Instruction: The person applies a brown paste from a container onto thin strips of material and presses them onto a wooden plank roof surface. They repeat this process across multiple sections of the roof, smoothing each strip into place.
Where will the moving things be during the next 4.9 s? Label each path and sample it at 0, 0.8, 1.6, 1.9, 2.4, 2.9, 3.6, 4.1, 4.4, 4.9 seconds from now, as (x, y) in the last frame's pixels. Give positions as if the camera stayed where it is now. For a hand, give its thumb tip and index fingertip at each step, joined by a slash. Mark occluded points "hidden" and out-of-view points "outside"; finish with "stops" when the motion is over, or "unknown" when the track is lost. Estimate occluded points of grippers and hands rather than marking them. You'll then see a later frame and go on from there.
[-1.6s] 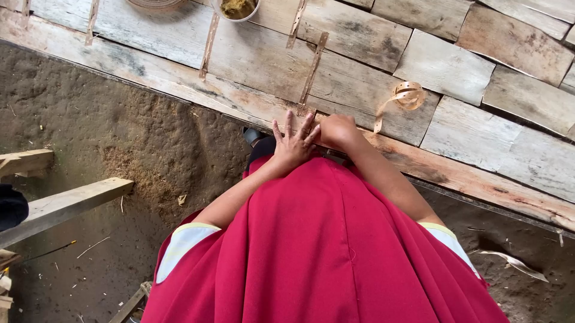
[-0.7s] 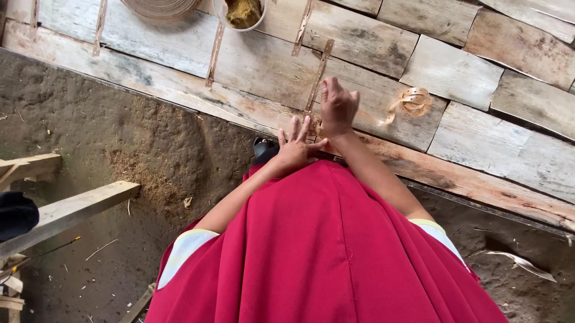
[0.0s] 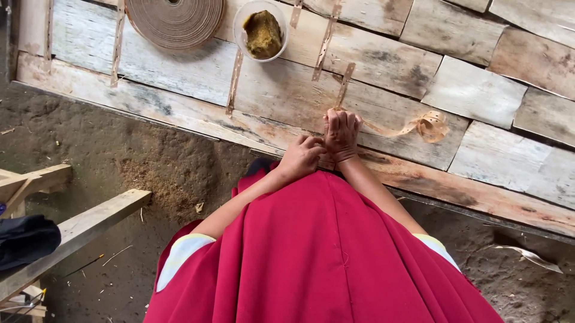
short curled perforated tape strip: (424, 127) (430, 130) (381, 112) (366, 100) (345, 79) (333, 70) (282, 55) (325, 144) (328, 164) (332, 164)
left hand: (318, 159)/(325, 153) (319, 159)/(329, 149) (326, 83)/(324, 55) (287, 36)/(284, 28) (239, 19)/(239, 13) (221, 2)/outside outside (343, 118)/(344, 117) (334, 139)/(329, 139) (349, 134)/(349, 131)
right hand: (325, 117)/(330, 111) (386, 88)/(388, 91) (324, 74)/(322, 59) (299, 78)/(297, 83) (268, 39)/(266, 6) (232, 54)/(253, 15) (253, 54)/(245, 50) (314, 154)/(306, 160) (323, 178)/(328, 177) (333, 175)/(343, 161)

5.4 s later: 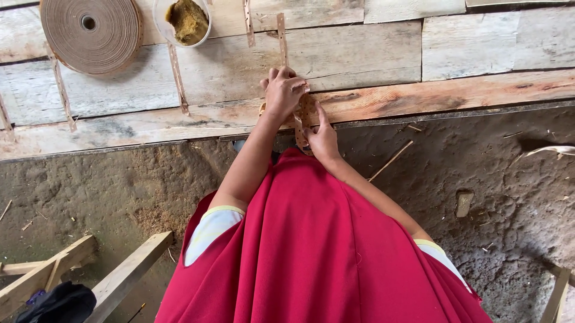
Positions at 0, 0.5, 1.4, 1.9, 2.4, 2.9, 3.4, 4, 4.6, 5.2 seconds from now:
short curled perforated tape strip: (302, 121) (302, 121) (301, 133) (303, 133) (305, 129) (311, 138) (311, 133) (316, 124) (312, 137) (307, 129)
left hand: (304, 89)/(304, 84) (306, 90)/(299, 75) (310, 110)/(311, 86) (311, 116)/(310, 87) (312, 129)/(311, 86) (312, 130)/(310, 84) (311, 131)/(306, 81) (311, 132)/(302, 79) (312, 133)/(307, 84) (308, 100)/(306, 77)
right hand: (307, 128)/(318, 102) (308, 128)/(318, 103) (307, 126)/(317, 101) (309, 129)/(316, 125) (311, 131)/(315, 125) (328, 110)/(329, 109) (308, 104)/(327, 90) (306, 83)/(331, 69) (312, 118)/(326, 97) (317, 120)/(328, 105)

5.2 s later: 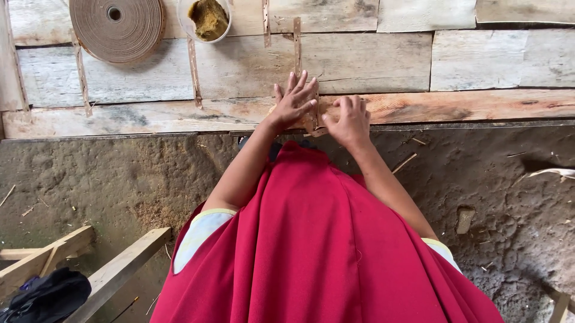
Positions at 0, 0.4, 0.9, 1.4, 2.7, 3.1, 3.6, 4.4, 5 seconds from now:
large roll of brown tape: (115, 17) (115, 17) (115, 17) (121, 16) (250, 52) (299, 80) stops
short curled perforated tape strip: (314, 127) (264, 114) hidden hidden hidden hidden hidden hidden hidden
long curled perforated tape strip: hidden hidden hidden hidden (258, 21) (409, 25) (363, 60) (357, 69) (402, 60)
left hand: (318, 99)/(317, 77) (273, 81)/(283, 90) (118, 53)/(92, 39) (77, 19)/(49, 9) (196, 36)/(190, 20) (264, 65)/(254, 54) (271, 67)/(242, 51) (332, 101)/(323, 57) (336, 104)/(345, 58)
right hand: (325, 119)/(337, 106) (265, 70)/(258, 55) (142, 33)/(132, 16) outside outside (564, 63)/(529, 94) (369, 25)/outside (365, 67)/(363, 65) (370, 72)/(375, 68)

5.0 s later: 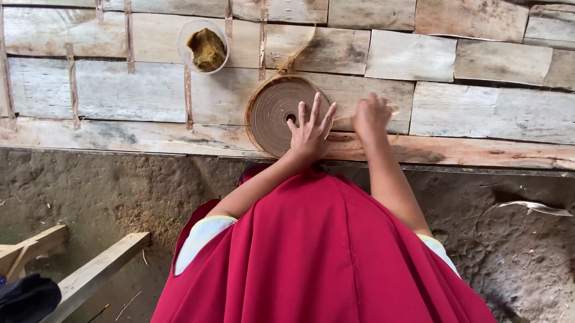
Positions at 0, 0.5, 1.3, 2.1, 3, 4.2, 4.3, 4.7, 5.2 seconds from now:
long curled perforated tape strip: (386, 110) (371, 75) (250, 77) (209, 54) (197, 38) (163, 51) (159, 51) (128, 47) (301, 41)
left hand: (324, 144)/(334, 106) (338, 131)/(319, 86) (235, 94)/(245, 70) (156, 67)/(167, 56) (169, 65)/(182, 67) (107, 27)/(103, 2) (101, 35)/(97, 15) (105, 48)/(78, 5) (285, 80)/(288, 66)
right hand: (357, 117)/(362, 113) (381, 63)/(382, 67) (264, 71)/(257, 66) (221, 23)/outside (224, 7)/outside (205, 92)/(198, 56) (205, 90)/(197, 52) (207, 65)/(199, 48) (303, 4)/(289, 17)

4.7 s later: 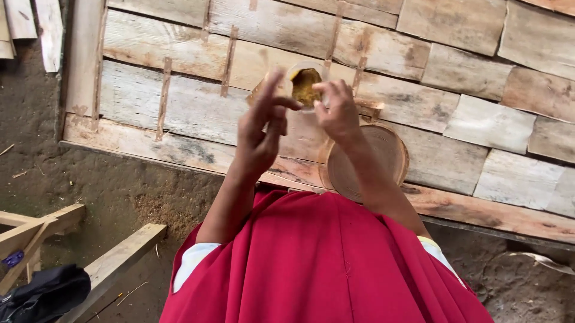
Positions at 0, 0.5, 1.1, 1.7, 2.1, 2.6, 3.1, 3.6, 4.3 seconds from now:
long curled perforated tape strip: (268, 92) (453, 127) (467, 63) outside outside outside outside outside (401, 8)
left hand: (278, 109)/(275, 72) (418, 154)/(429, 144) (470, 11)/(471, 8) outside outside outside outside outside outside
right hand: (315, 106)/(313, 91) (476, 100)/(449, 103) (476, 82)/(468, 87) (459, 8)/outside (425, 13)/(415, 14) (403, 8)/(396, 17) (399, 5)/(393, 17) (399, 4)/(393, 15) (397, 15)/(389, 29)

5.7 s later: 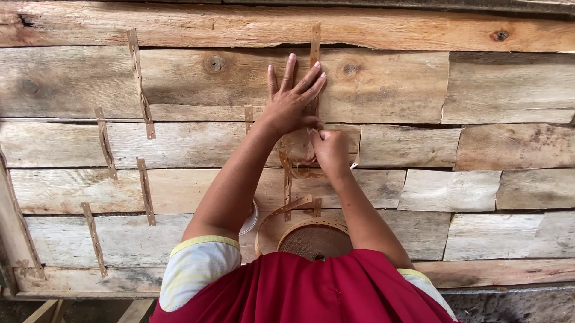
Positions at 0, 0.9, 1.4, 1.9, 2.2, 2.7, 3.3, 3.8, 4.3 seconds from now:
long curled perforated tape strip: (305, 153) (303, 150) (413, 54) (415, 60) (410, 59) (410, 61) (404, 73) (403, 77) (404, 86)
left hand: (323, 128)/(326, 74) (313, 124)/(325, 76) (325, 134)/(328, 73) (324, 134)/(330, 73) (323, 133)/(324, 71) (323, 133)/(324, 71) (325, 134)/(317, 64) stops
right hand: (308, 130)/(317, 151) (307, 123)/(305, 125) (314, 69)/(350, 32) (311, 38)/(346, 32) (309, 37)/(347, 27) (320, 36)/(351, 28) (311, 57)/(350, 28) (319, 76)/(340, 69) (312, 111)/(342, 83)

